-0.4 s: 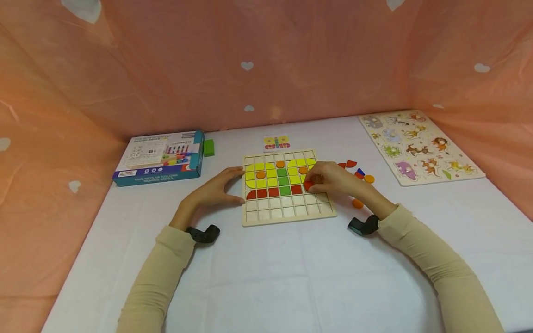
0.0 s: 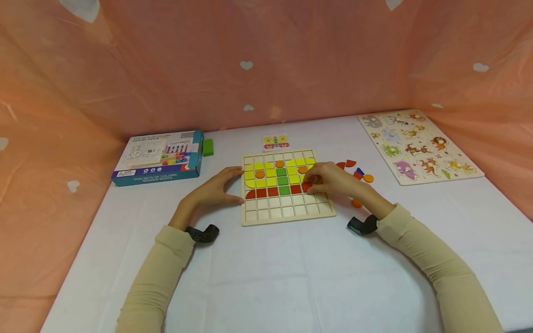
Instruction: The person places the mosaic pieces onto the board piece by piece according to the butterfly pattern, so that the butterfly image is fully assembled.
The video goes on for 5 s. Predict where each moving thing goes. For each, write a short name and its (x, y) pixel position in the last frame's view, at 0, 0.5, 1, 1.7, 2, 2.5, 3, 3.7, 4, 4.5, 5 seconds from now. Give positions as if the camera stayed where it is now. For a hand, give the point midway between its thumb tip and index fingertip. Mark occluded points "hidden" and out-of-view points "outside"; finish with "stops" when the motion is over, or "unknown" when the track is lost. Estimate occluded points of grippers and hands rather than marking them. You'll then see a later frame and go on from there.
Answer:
red quarter-circle tile: (351, 163) (350, 163) (349, 163) (351, 161) (351, 159) (319, 184) stops
red quarter-circle tile: (358, 176) (358, 176) (358, 176) (358, 176) (358, 176) (358, 176) (358, 176) (358, 176) (358, 176) (357, 175) (306, 178)
right hand: (302, 189) (335, 163) (344, 164) (346, 160) (345, 160) (315, 186) (313, 188) (343, 166) (355, 172) (352, 177) (300, 181)

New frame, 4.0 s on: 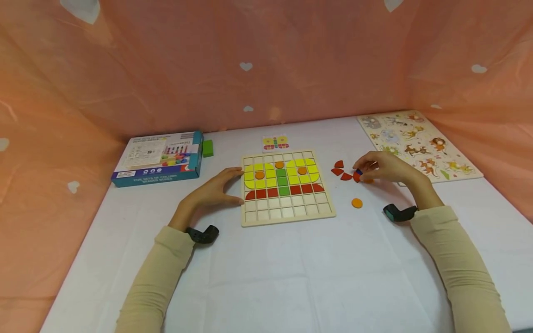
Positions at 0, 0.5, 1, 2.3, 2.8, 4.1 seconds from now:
red quarter-circle tile: (356, 178) (356, 176) (306, 179) (252, 204) (252, 204) (344, 163)
right hand: (354, 173) (352, 177) (300, 182) (246, 205) (246, 206) (340, 164)

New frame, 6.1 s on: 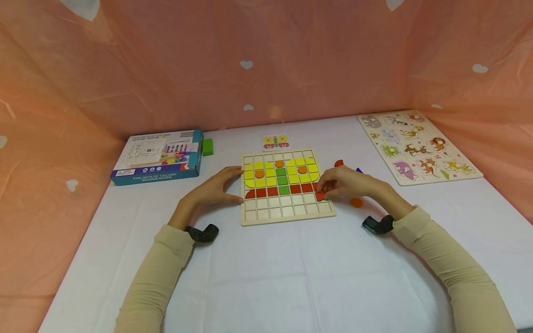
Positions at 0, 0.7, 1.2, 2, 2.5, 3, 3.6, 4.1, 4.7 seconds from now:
orange round tile: (368, 179) (368, 179) (367, 177) (318, 190) (309, 196) stops
red quarter-circle tile: (339, 163) (339, 163) (339, 163) (339, 163) (339, 163) (339, 163) (340, 163) (343, 161) (313, 177)
right hand: (318, 196) (340, 168) (365, 178) (314, 190) (304, 199) (330, 164) (338, 165) (337, 164) (308, 180)

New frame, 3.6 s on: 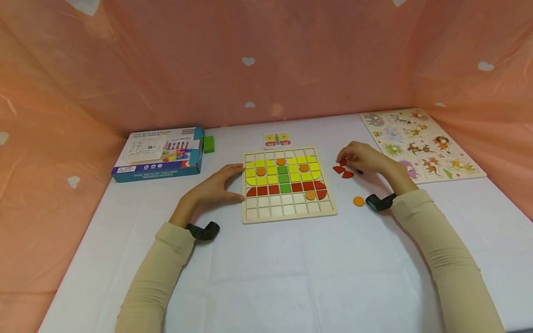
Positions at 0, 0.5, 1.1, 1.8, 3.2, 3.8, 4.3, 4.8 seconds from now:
red quarter-circle tile: (342, 162) (345, 159) (314, 175) (299, 196) stops
right hand: (340, 163) (339, 162) (309, 178) (294, 201) (302, 195) (305, 195) (335, 173) (359, 166)

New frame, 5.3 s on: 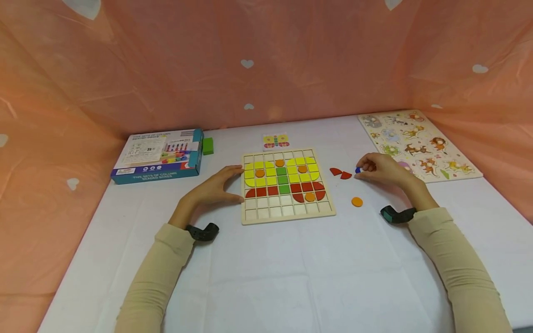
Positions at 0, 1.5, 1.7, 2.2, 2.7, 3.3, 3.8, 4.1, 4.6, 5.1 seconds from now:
blue semicircle tile: (358, 170) (284, 197) stops
red quarter-circle tile: (346, 176) (346, 176) (346, 176) (346, 176) (345, 175) (345, 174) (311, 181) (281, 196) (275, 200) (273, 201)
right hand: (355, 172) (281, 199) (280, 200) (280, 199) (300, 181) (341, 175) (306, 183) (275, 198) (269, 202) (269, 201)

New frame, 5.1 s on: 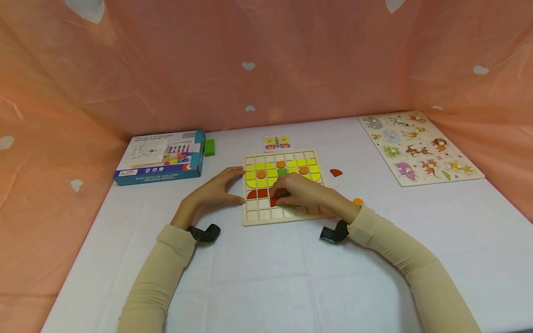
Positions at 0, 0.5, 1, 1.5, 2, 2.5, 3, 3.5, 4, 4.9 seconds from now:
orange round tile: (358, 202) (358, 202) (358, 202) (358, 203) (312, 196) (264, 202) stops
right hand: (270, 202) (272, 199) (332, 194) (352, 206) (307, 199) (259, 205) (256, 205) (266, 192) (329, 168) (330, 171)

